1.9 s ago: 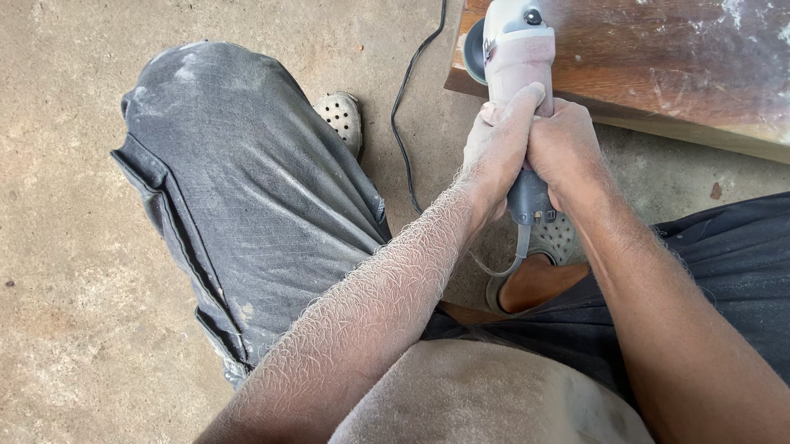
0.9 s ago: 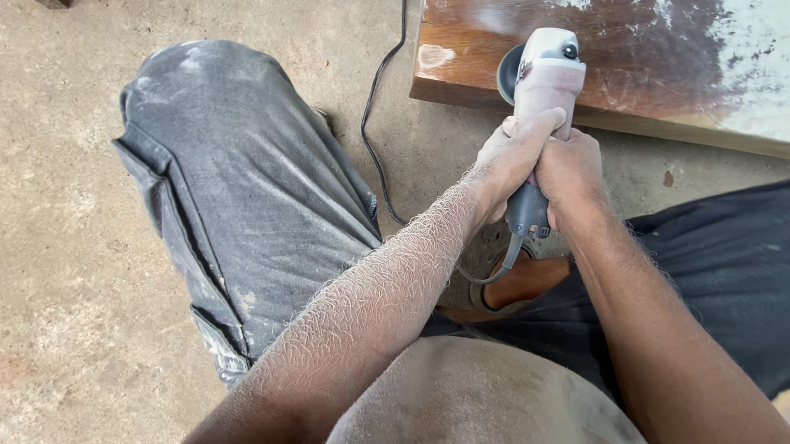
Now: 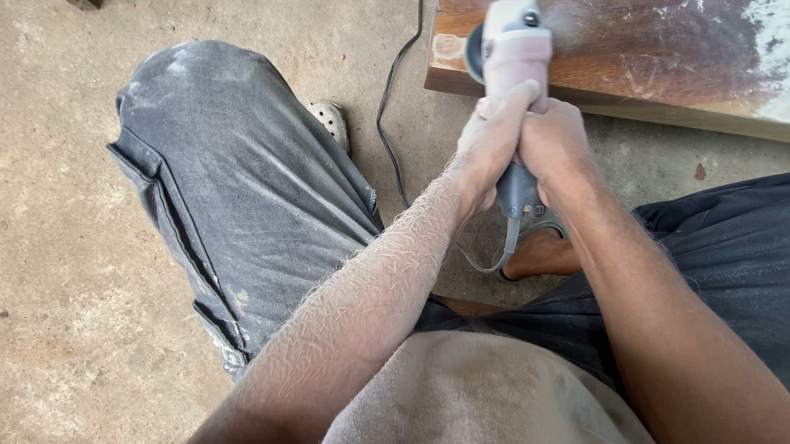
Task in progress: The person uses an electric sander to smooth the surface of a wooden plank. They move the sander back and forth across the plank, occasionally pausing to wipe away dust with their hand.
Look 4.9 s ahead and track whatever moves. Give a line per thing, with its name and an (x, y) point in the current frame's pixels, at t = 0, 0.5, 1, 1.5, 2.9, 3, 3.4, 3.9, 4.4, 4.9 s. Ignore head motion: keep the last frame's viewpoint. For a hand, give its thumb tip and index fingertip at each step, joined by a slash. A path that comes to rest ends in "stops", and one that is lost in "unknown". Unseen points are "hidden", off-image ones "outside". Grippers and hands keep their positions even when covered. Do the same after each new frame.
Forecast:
white and grey electric sander: (517, 95) (546, 108) (526, 102) (510, 96) (506, 86) (498, 81) (523, 93) (531, 104) (519, 100) (510, 94)
left hand: (534, 84)/(542, 104) (570, 105)/(573, 124) (548, 97)/(551, 116) (527, 87)/(534, 105) (524, 79)/(537, 97) (517, 77)/(530, 96) (544, 90)/(548, 106) (550, 99)/(561, 120) (543, 93)/(544, 109) (530, 87)/(535, 104)
right hand: (500, 105)/(497, 112) (530, 116)/(527, 128) (508, 113)/(509, 122) (497, 108)/(493, 115) (495, 101)/(495, 110) (491, 98)/(490, 108) (497, 107)/(503, 113) (515, 114)/(512, 121) (508, 115)/(508, 123) (490, 109)/(493, 117)

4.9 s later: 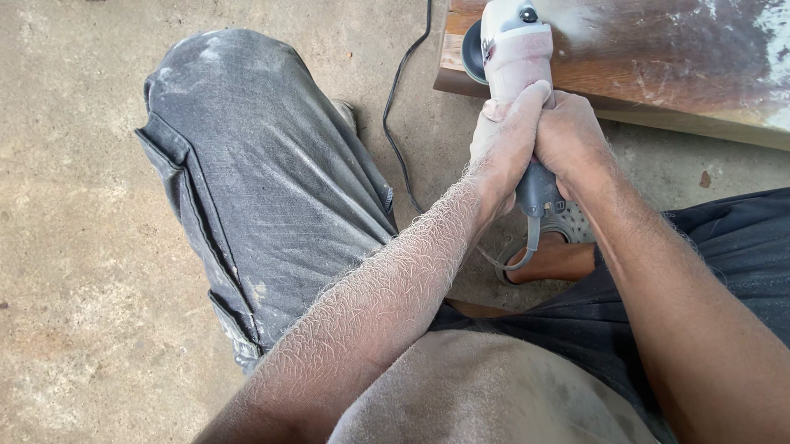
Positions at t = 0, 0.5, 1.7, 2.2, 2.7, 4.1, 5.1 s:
white and grey electric sander: (522, 92) (501, 86) (615, 122) (629, 124) (641, 122) (625, 131) (618, 117)
left hand: (544, 86)/(547, 103) (520, 83)/(521, 97) (642, 124)/(637, 142) (654, 126)/(654, 145) (670, 120)/(668, 145) (652, 131)/(651, 153) (647, 116)/(644, 139)
right hand: (502, 107)/(504, 115) (483, 104)/(487, 111) (589, 127)/(582, 137) (606, 136)/(597, 140) (617, 128)/(610, 136) (607, 140)/(600, 146) (597, 127)/(592, 136)

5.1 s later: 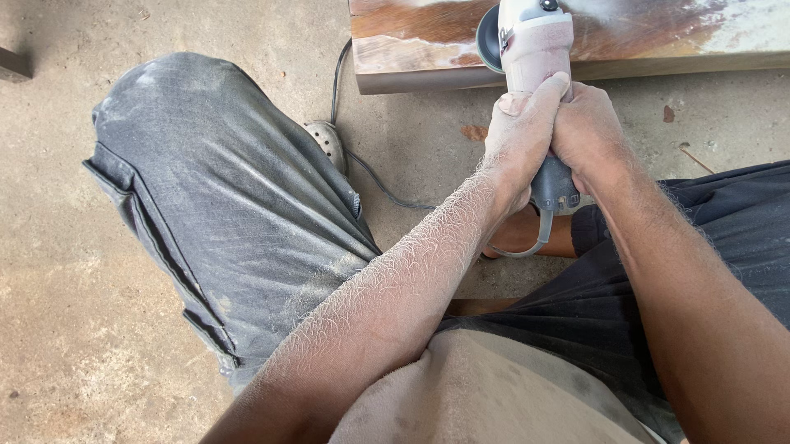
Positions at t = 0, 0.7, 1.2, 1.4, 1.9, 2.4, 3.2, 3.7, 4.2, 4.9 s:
white and grey electric sander: (539, 84) (538, 80) (533, 82) (528, 84) (521, 74) (554, 69) (455, 64) (551, 67) (452, 47) (406, 42)
left hand: (563, 78)/(572, 99) (558, 75)/(568, 93) (557, 77)/(565, 97) (550, 78)/(552, 99) (546, 68)/(558, 85) (575, 56)/(580, 83) (467, 53)/(486, 69) (565, 54)/(571, 75) (465, 35)/(478, 58) (413, 26)/(437, 41)
right hand: (521, 98)/(522, 107) (514, 97)/(513, 101) (516, 102)/(518, 106) (511, 102)/(513, 107) (503, 92)/(502, 100) (532, 78)/(532, 90) (447, 84)/(449, 91) (523, 74)/(522, 85) (434, 69)/(442, 75) (405, 64)/(417, 73)

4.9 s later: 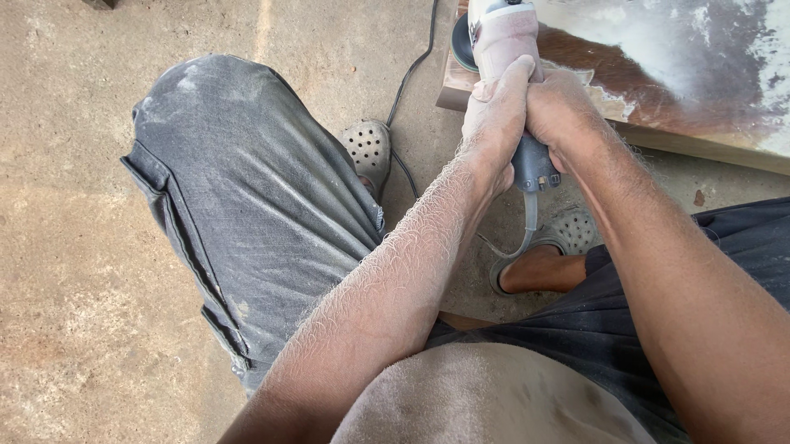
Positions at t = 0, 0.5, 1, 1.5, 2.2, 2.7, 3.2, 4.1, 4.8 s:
white and grey electric sander: (510, 69) (575, 86) (550, 87) (520, 79) (571, 104) (562, 102) (562, 109) (545, 107) (583, 105)
left hand: (527, 57)/(536, 76) (599, 78)/(604, 98) (569, 80)/(575, 101) (537, 70)/(548, 86) (591, 101)/(594, 122) (579, 95)/(590, 116) (582, 104)/(587, 125) (561, 102)/(571, 122) (603, 100)/(604, 123)
right hand: (503, 88)/(506, 100) (557, 98)/(554, 104) (532, 99)/(530, 107) (510, 98)/(512, 106) (552, 116)/(550, 124) (546, 119)/(543, 125) (542, 123)/(541, 127) (527, 122)/(526, 126) (557, 113)/(556, 123)

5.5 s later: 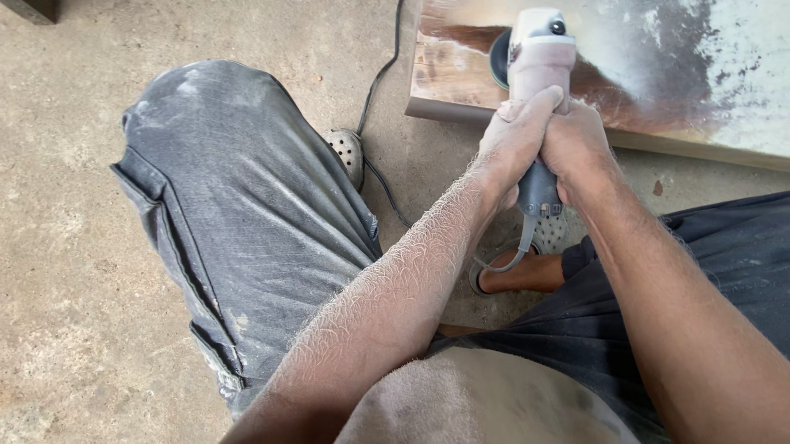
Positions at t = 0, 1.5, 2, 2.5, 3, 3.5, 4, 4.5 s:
white and grey electric sander: (538, 96) (662, 146) (595, 138) (724, 157) (617, 142) (733, 179) (685, 169) (652, 154)
left hand: (558, 89)/(566, 108) (688, 142)/(678, 168) (610, 138)/(619, 159) (748, 159)/(732, 181) (644, 144)/(649, 166) (757, 184)/(734, 206) (711, 168)/(703, 193) (679, 156)/(678, 183)
right hand: (513, 110)/(515, 115) (638, 142)/(631, 154) (570, 150)/(564, 155) (710, 163)/(693, 169) (601, 159)/(593, 161) (713, 178)/(704, 186) (656, 175)/(651, 176) (636, 167)/(621, 168)

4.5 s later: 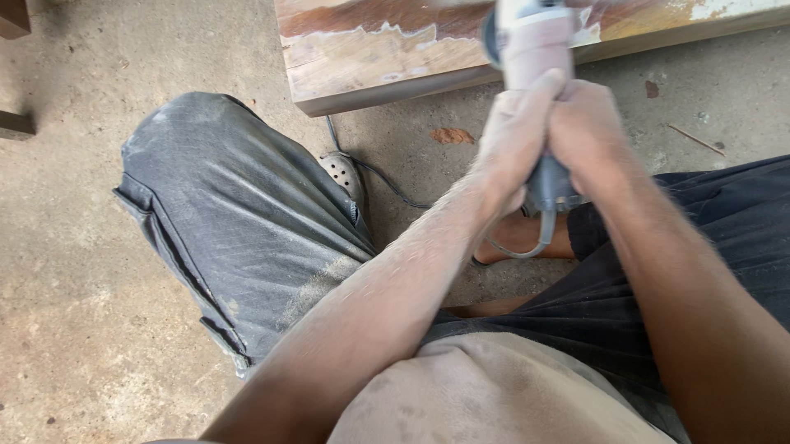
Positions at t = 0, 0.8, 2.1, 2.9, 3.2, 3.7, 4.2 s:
white and grey electric sander: (539, 80) (543, 88) (480, 93) (567, 62) (464, 71) (615, 57) (581, 69)
left hand: (556, 77)/(578, 103) (559, 85)/(575, 104) (492, 93)/(514, 111) (587, 55)/(598, 78) (473, 68)/(500, 89) (633, 47)/(641, 77) (602, 63)/(609, 85)
right hand: (529, 100)/(522, 103) (520, 105)/(523, 108) (470, 114)/(474, 118) (539, 76)/(543, 84) (445, 92)/(454, 98) (580, 65)/(578, 72) (557, 82)/(560, 93)

